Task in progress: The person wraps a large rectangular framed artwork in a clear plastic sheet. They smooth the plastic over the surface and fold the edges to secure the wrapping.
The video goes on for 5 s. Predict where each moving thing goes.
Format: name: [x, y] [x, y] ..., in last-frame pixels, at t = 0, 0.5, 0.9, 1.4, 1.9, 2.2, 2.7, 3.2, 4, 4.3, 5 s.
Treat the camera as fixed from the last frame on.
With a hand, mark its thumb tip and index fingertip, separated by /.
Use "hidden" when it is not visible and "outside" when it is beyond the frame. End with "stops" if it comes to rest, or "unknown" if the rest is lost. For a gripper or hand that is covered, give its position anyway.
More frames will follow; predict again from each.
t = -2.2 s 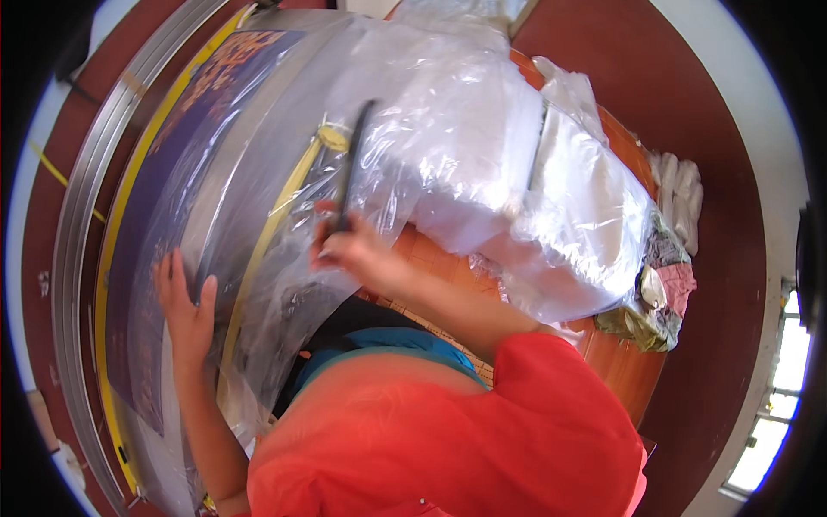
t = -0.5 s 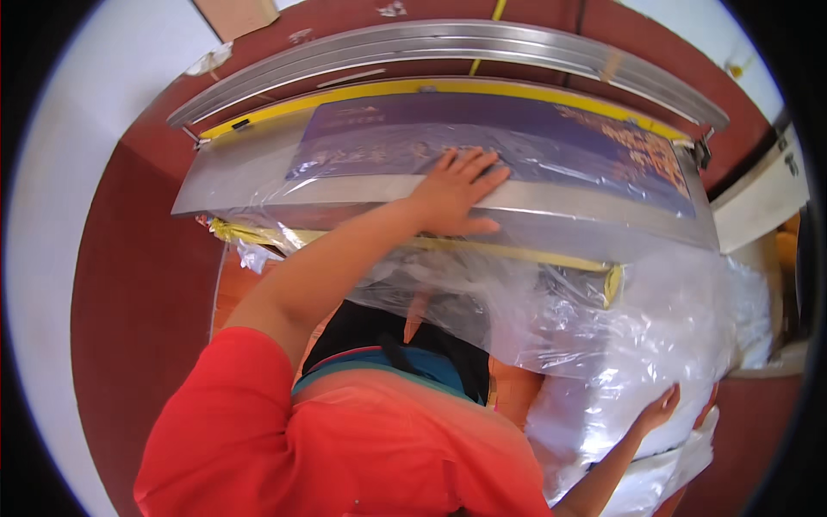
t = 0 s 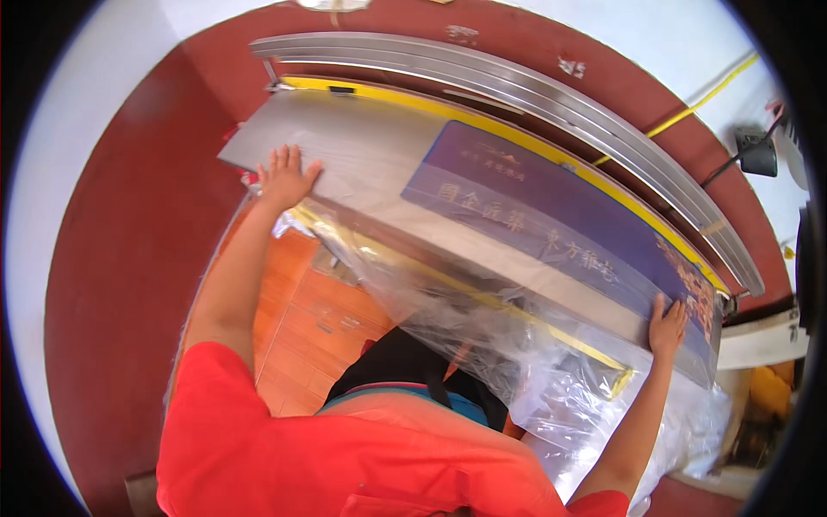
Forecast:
large clear plastic sheet: [485, 291] [546, 293] [579, 302] [561, 343] [545, 338] [539, 328] [530, 332] [570, 385] [557, 366] [558, 373] [539, 341]
left hand: [318, 166]/[290, 145] [319, 129]/[314, 111] [298, 128]/[294, 113] [423, 175]/[440, 154] [410, 158]/[423, 139] [409, 152]/[421, 135] [408, 151]/[420, 135] [408, 151]/[421, 137] [406, 144]/[415, 129] [401, 135]/[409, 119] [395, 135]/[407, 120]
right hand: [660, 294]/[680, 294] [685, 306]/[703, 305] [728, 339]/[731, 346] outside outside outside outside outside [519, 500]/[513, 499] [508, 463]/[503, 465] outside

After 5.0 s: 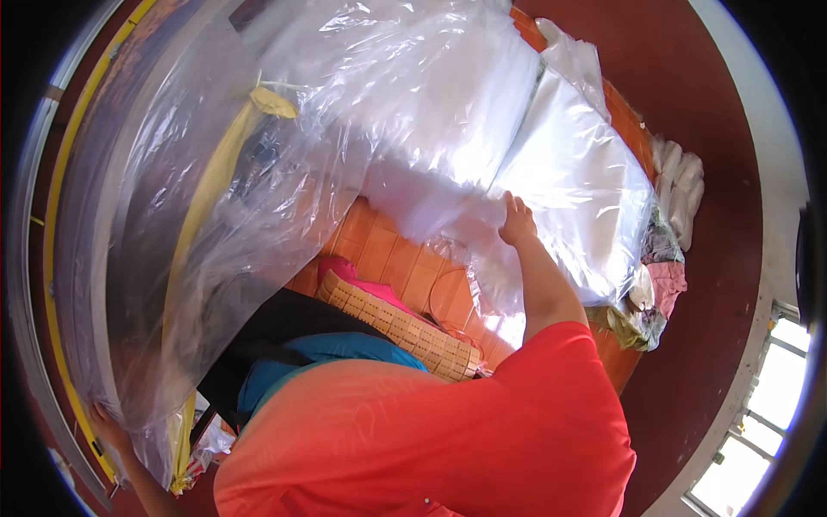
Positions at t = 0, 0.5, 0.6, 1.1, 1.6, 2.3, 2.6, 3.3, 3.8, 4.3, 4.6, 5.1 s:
large clear plastic sheet: [265, 187] [256, 191] [253, 187] [112, 386] [107, 488] [143, 419] [137, 406] [138, 389] [132, 313] [149, 322] [150, 326] [141, 333]
left hand: [98, 406]/[86, 398] [94, 396]/[88, 390] [88, 399]/[76, 395] [231, 435]/[240, 402] unknown
right hand: [504, 222]/[515, 193] [544, 230]/[548, 223] [533, 211]/[534, 205] unknown

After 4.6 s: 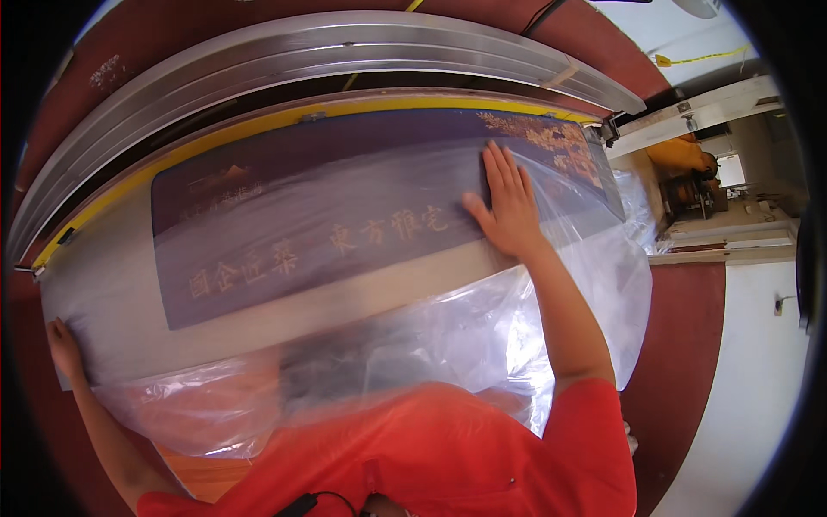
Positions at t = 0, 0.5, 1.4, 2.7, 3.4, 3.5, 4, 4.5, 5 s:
large clear plastic sheet: [362, 304] [351, 301] [348, 278] [322, 243] [315, 254] [320, 252] [312, 262] [371, 287] [379, 331]
left hand: [58, 319]/[58, 324] [44, 366]/[47, 350] [58, 264]/[57, 268] [53, 222]/[52, 235] [53, 239]/[58, 246] [56, 234]/[63, 235] [37, 262]/[44, 266] [423, 133]/[400, 137] [46, 340]/[49, 337]
right hand: [467, 197]/[493, 154] [490, 147]/[496, 140] [479, 166]/[505, 127] [519, 92]/[525, 102] [529, 103]/[525, 110] [526, 103]/[526, 111] [486, 116]/[482, 125] [461, 124]/[453, 140] [421, 275]/[420, 258]

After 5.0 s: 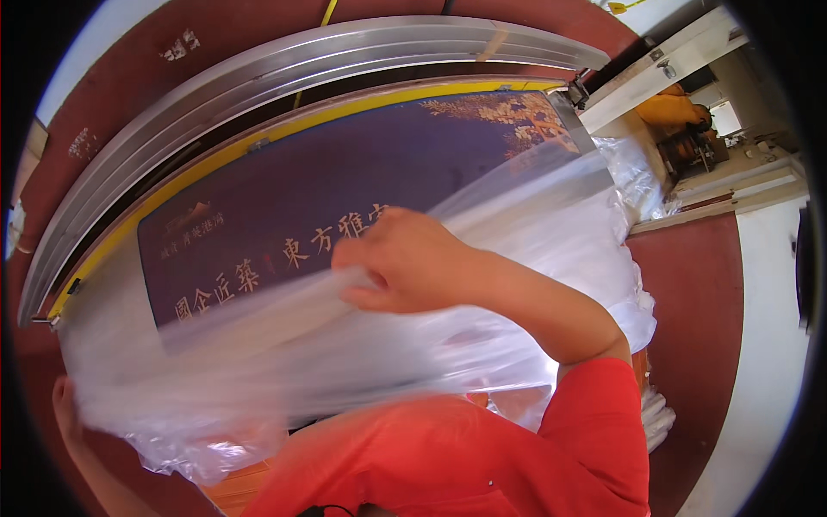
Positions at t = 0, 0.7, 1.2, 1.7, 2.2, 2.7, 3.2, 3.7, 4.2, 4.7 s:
large clear plastic sheet: [362, 336] [315, 277] [232, 350] [228, 368] [266, 337] [330, 290] [342, 299] [346, 306] [317, 279] [317, 253]
left hand: [69, 378]/[71, 376] [70, 319]/[66, 318] [80, 315]/[77, 317] [81, 311]/[81, 316] [79, 316]/[77, 319] [79, 332]/[78, 336] [80, 343]/[82, 347] [70, 377]/[76, 373] [62, 318]/[64, 321] [70, 283]/[70, 297]
right hand: [368, 275]/[365, 257] [578, 171]/[590, 157] [553, 142]/[560, 130] [181, 429]/[188, 412] [648, 248]/[645, 230] [582, 189]/[598, 179] [477, 189]/[488, 142] [487, 150]/[491, 150] [493, 113]/[496, 124] [496, 77]/[500, 91]

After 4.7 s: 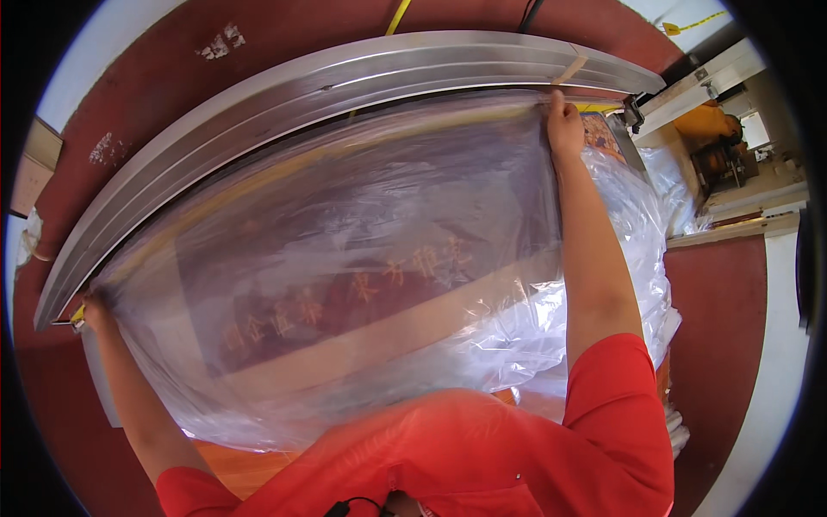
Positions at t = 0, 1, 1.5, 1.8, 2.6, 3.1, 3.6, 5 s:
large clear plastic sheet: [368, 271] [375, 302] [442, 319] [425, 361] [373, 336] [309, 358] [261, 396] [437, 326]
left hand: [92, 287]/[93, 300] [86, 316]/[81, 303] [347, 208]/[332, 222] [94, 409]/[96, 403] [104, 342]/[102, 345] [108, 337]/[105, 339] [108, 326]/[106, 327] [101, 338]/[100, 341]
right hand: [554, 95]/[555, 108] [484, 139]/[478, 144] [467, 179]/[478, 183] [466, 312]/[466, 293] [611, 192]/[619, 170] [289, 399]/[246, 374] [261, 441]/[275, 439] [638, 282]/[642, 283]

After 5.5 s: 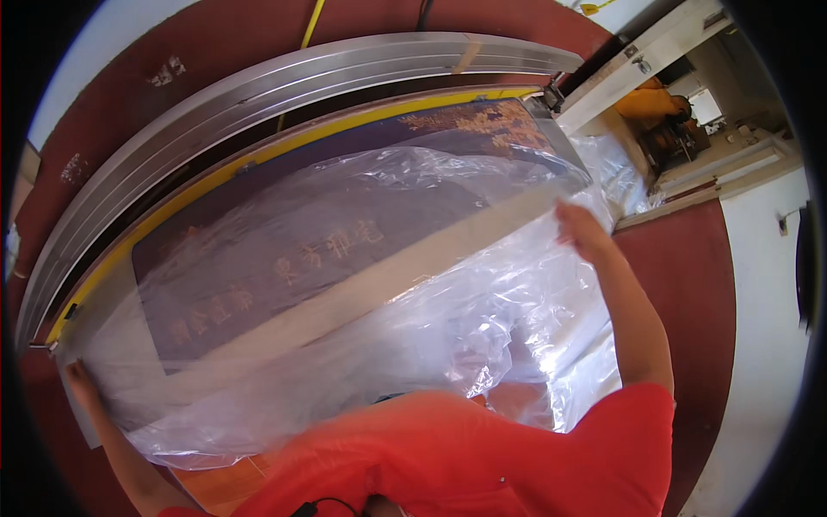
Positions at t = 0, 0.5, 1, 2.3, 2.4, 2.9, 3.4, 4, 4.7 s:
large clear plastic sheet: [362, 304] [368, 295] [359, 289] [307, 258] [307, 263] [297, 266] [340, 305] [435, 250] [443, 230]
left hand: [75, 361]/[75, 365] [74, 368]/[73, 373] [72, 381]/[72, 384] [50, 338]/[49, 346] [42, 347]/[41, 351] [43, 341]/[48, 338] [86, 292]/[85, 283] [425, 142]/[409, 144] [74, 325]/[67, 318]
right hand: [567, 197]/[560, 209] [563, 213]/[574, 211] [495, 137]/[505, 130] [508, 83]/[508, 95] [506, 85]/[501, 93] [502, 68]/[502, 74] [354, 293]/[348, 231] [413, 294]/[431, 235] [294, 265]/[309, 251]

